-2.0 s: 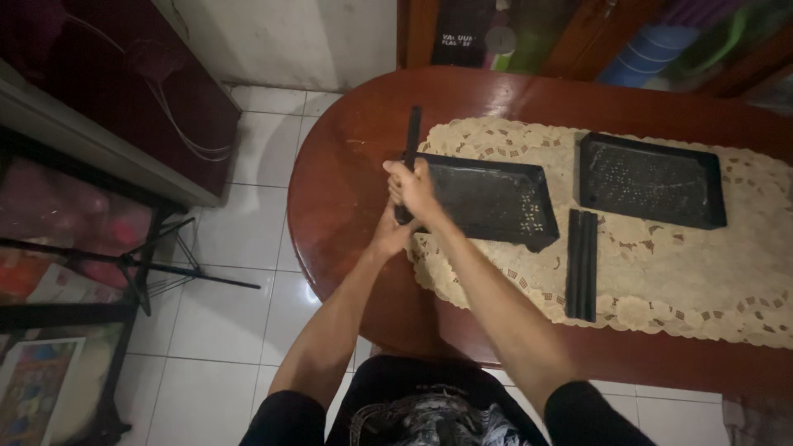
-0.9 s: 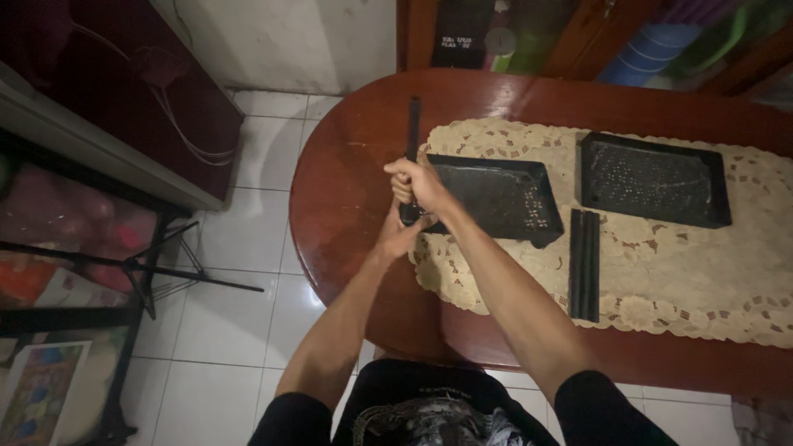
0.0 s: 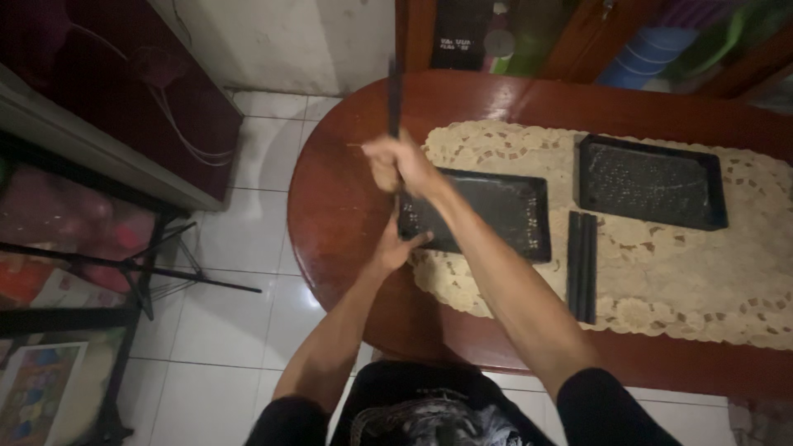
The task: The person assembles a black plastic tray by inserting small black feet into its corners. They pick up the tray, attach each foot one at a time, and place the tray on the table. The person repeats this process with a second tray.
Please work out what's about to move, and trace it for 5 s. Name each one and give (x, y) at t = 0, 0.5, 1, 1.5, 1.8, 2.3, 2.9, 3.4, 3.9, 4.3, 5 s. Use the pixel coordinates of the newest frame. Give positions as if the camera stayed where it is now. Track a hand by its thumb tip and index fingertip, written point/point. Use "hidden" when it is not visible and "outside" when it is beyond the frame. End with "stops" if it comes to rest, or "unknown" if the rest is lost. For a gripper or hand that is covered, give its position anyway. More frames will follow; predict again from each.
black plastic rod: (394, 130) (409, 138) (457, 174) (516, 184) (559, 199) (618, 259) (617, 260) (613, 255) (617, 259) (616, 266) (616, 266)
left hand: (433, 232)/(408, 190) (433, 233)/(402, 194) (425, 224)/(408, 203) (416, 218)/(412, 217) (413, 214)/(407, 214) (417, 215)/(403, 210) (420, 211)/(410, 212) (423, 213)/(417, 217) (422, 211)/(415, 216) (423, 215)/(417, 216) (415, 214)/(409, 220)
right hand: (371, 145)/(400, 159) (402, 137)/(410, 155) (467, 168)/(458, 174) (531, 181)/(522, 186) (577, 199)/(569, 201) (633, 243)/(628, 243) (630, 256)/(633, 252) (623, 251)/(629, 248) (632, 250)/(639, 251) (598, 232)/(605, 224) (550, 231)/(554, 228)

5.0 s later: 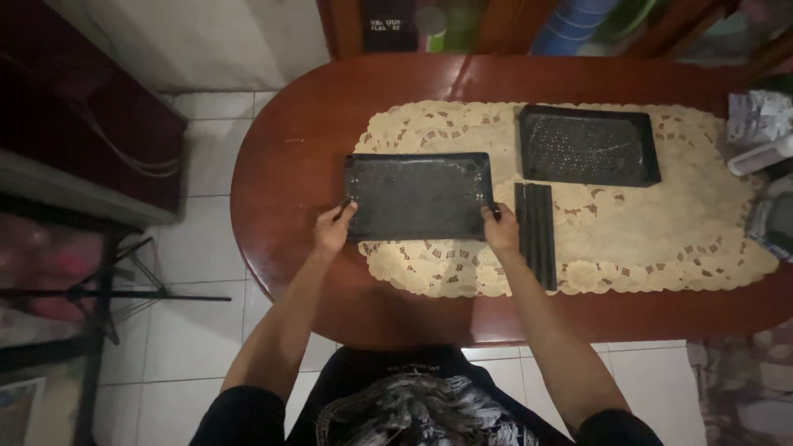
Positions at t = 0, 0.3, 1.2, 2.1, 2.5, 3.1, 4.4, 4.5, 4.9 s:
black perforated plastic tray: (418, 196) (418, 195) (412, 183) (414, 196) (415, 198) (416, 204) (402, 201) stops
small black caster wheel: hidden hidden (487, 215) (507, 200) (498, 188) (492, 185) stops
small black caster wheel: hidden hidden hidden (477, 241) (490, 248) (490, 247) (477, 223) (478, 222) (480, 229)
small black caster wheel: hidden hidden hidden (347, 223) (355, 243) hidden hidden hidden hidden
small black caster wheel: hidden hidden (333, 206) (322, 190) (331, 189) (332, 192) (329, 214) (330, 214) (330, 206)
left hand: (352, 207)/(349, 213) (351, 203)/(341, 201) (323, 164)/(337, 161) (317, 155)/(334, 172) (330, 151)/(343, 178) (443, 158)/(435, 150) (469, 174)/(455, 161) (471, 174)/(456, 163) (475, 176)/(471, 154)
right hand: (484, 210)/(490, 206) (484, 206)/(488, 202) (477, 211)/(488, 173) (488, 208)/(491, 190) (490, 197)/(496, 171) (488, 197)/(495, 166) (489, 169)/(494, 183) (488, 172)/(488, 188) (483, 173)/(494, 181)

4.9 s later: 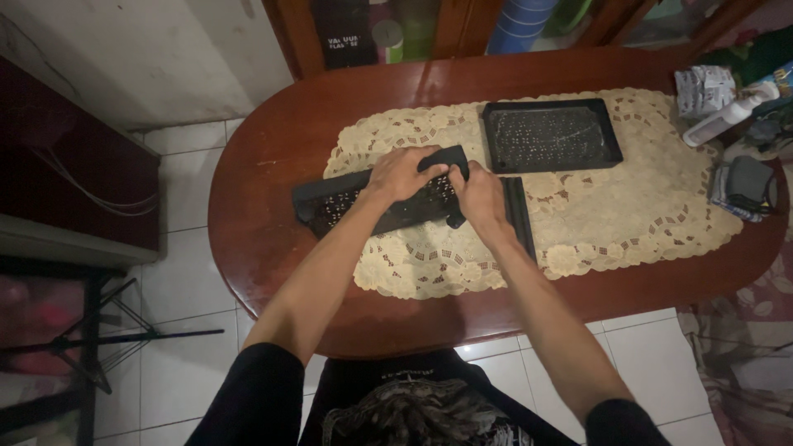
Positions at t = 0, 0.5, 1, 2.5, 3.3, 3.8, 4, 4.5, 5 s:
black perforated plastic tray: (379, 199) (379, 202) (375, 191) (373, 193) (370, 191) (372, 193) (371, 194) (373, 193) (373, 179)
small black caster wheel: (464, 173) (461, 175) (459, 177) (506, 186) (496, 210) (476, 194) (474, 195) (481, 195) (481, 195)
small black caster wheel: (455, 221) (453, 226) (451, 211) (450, 213) (445, 214) (445, 217) (444, 218) (449, 218) (452, 188)
small black caster wheel: (306, 213) (306, 211) (301, 210) (295, 209) (293, 208) (294, 212) (295, 213) (296, 213) (281, 223)
left hand: (445, 170)/(438, 150) (445, 173)/(436, 153) (437, 163)/(428, 147) (436, 166)/(427, 147) (437, 170)/(428, 151) (438, 176)/(427, 153) (439, 176)/(428, 154) (436, 170)/(425, 149) (403, 147)/(393, 127)
right hand: (452, 167)/(464, 174) (457, 164)/(461, 181) (453, 177)/(465, 184) (517, 188)/(513, 182) (484, 210)/(497, 211) (469, 200)/(479, 200) (467, 205)/(480, 200) (465, 208)/(467, 202) (466, 182)/(447, 188)

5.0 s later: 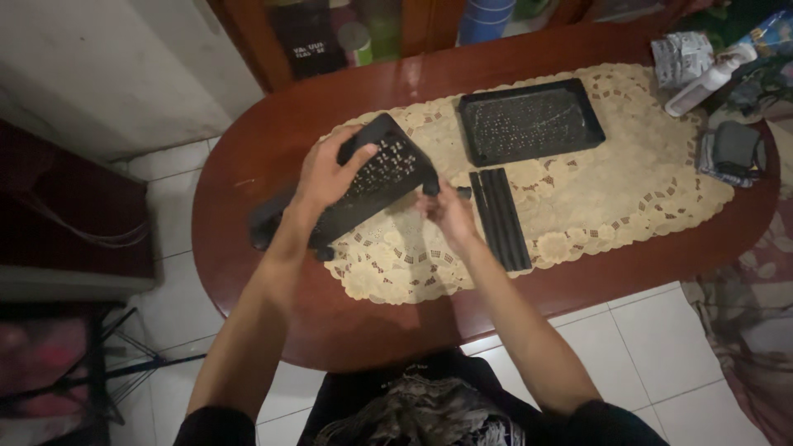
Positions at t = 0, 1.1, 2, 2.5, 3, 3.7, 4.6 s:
black perforated plastic tray: (349, 186) (365, 180) (370, 180) (370, 180) (369, 180) (360, 174) (366, 180)
small black caster wheel: (431, 187) (429, 151) (429, 144) (423, 135) (423, 134) (418, 149) (456, 164)
small black caster wheel: (325, 253) (410, 228) (414, 229) (415, 224) (411, 223) (408, 211) (412, 221)
small black caster wheel: (260, 238) (343, 246) stops
left hand: (373, 151)/(363, 133) (292, 136)/(317, 133) (401, 134)/(414, 100) (405, 133)/(414, 103) (403, 133)/(413, 104) (397, 127)/(405, 97) (396, 128)/(404, 92)
right hand: (444, 180)/(427, 188) (418, 147)/(431, 148) (411, 132)/(424, 146) (411, 129)/(423, 135) (414, 131)/(425, 136) (409, 151)/(426, 156) (464, 153)/(455, 156)

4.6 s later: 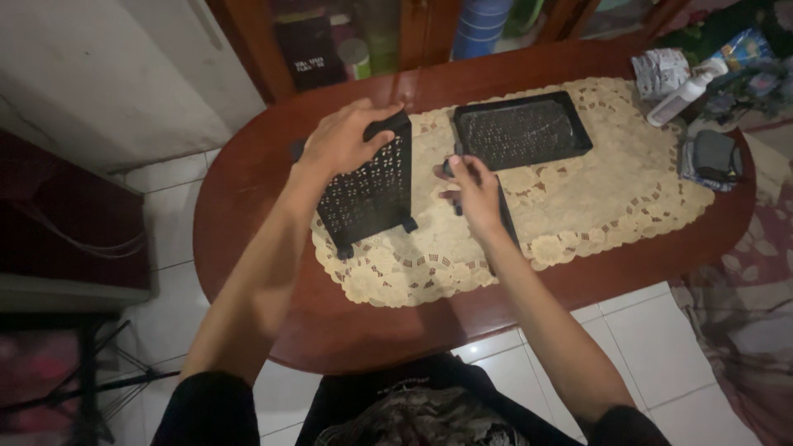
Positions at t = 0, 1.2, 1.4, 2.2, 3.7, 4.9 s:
black perforated plastic tray: (363, 186) (363, 185) (360, 185) (361, 185) (375, 154) (374, 171)
small black caster wheel: (450, 167) (468, 208) (464, 207) (464, 222) stops
small black caster wheel: (409, 224) (412, 222) (410, 223) (409, 225) (460, 119) (362, 175)
small black caster wheel: (344, 251) (348, 250) (345, 249) (342, 252) hidden (439, 130)
left hand: (391, 135)/(398, 100) (388, 141)/(396, 105) (389, 139)/(395, 102) (392, 140)/(398, 104) (311, 214)/(309, 195) (317, 177)/(341, 170)
right hand: (457, 158)/(449, 162) (459, 216)/(475, 211) (455, 218)/(471, 209) (422, 204)/(413, 213) (441, 110)/(444, 115) (348, 180)/(361, 165)

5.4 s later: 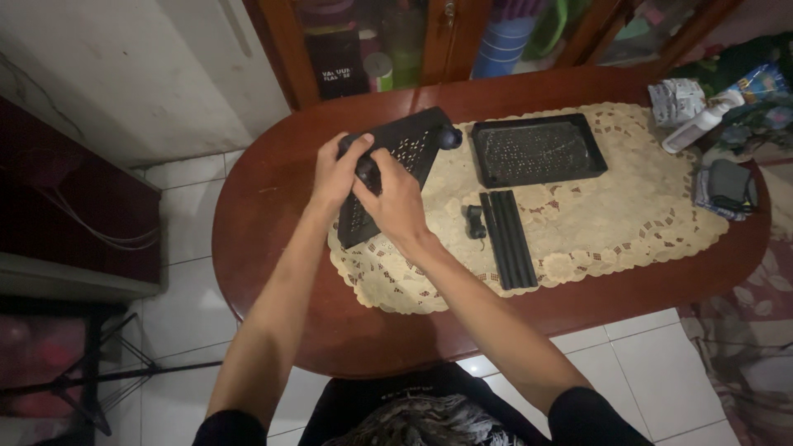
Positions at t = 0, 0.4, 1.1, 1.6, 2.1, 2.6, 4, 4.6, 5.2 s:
black perforated plastic tray: (394, 171) (392, 173) (388, 171) (375, 168) (375, 167) (373, 168) stops
small black caster wheel: (368, 171) (359, 166) (361, 166) (372, 185) (401, 186) (475, 237) (484, 235) hidden hidden
small black caster wheel: (450, 138) (449, 143) (445, 132) (428, 123) (430, 124) (427, 127) (427, 131) (427, 131) (424, 143)
left hand: (364, 139)/(362, 153) (364, 139)/(365, 146) (359, 135)/(358, 145) (341, 131)/(340, 139) (340, 130)/(339, 142) (336, 132)/(337, 143) (335, 143)/(339, 150) (331, 145)/(336, 145) (341, 144)/(344, 148)
right hand: (353, 179)/(371, 164) (350, 176)/(373, 169) (357, 179)/(371, 160) (361, 191)/(374, 192) (385, 196)/(393, 190) (460, 233)/(475, 224) (475, 233)/(495, 227) (421, 141)/(426, 140) (409, 143)/(419, 147)

